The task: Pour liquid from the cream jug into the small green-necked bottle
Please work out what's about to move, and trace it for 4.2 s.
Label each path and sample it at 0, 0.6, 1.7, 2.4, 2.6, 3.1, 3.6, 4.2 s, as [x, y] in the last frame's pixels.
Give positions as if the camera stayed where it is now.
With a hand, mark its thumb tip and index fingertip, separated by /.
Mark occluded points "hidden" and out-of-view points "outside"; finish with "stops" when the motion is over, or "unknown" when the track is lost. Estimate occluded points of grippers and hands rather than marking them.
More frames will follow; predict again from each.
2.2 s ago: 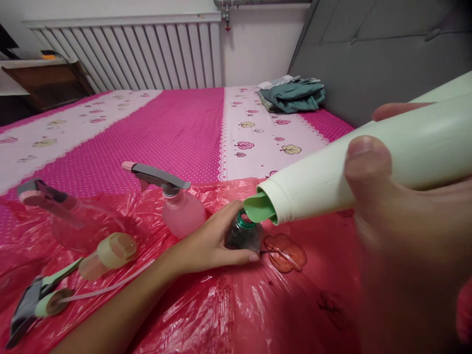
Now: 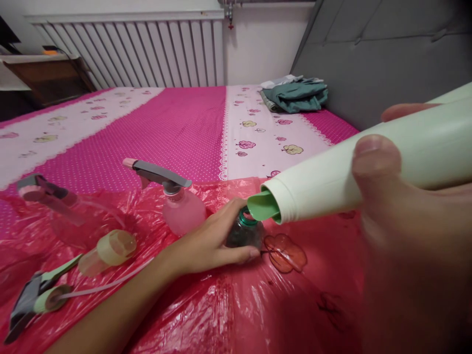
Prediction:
right hand: [370, 148]/[393, 121] [431, 112]/[418, 128] [411, 129]/[406, 133] [362, 147]/[386, 121] [364, 145]/[390, 119] [370, 148]/[395, 120] [366, 146]/[392, 121] [370, 148]/[399, 117]

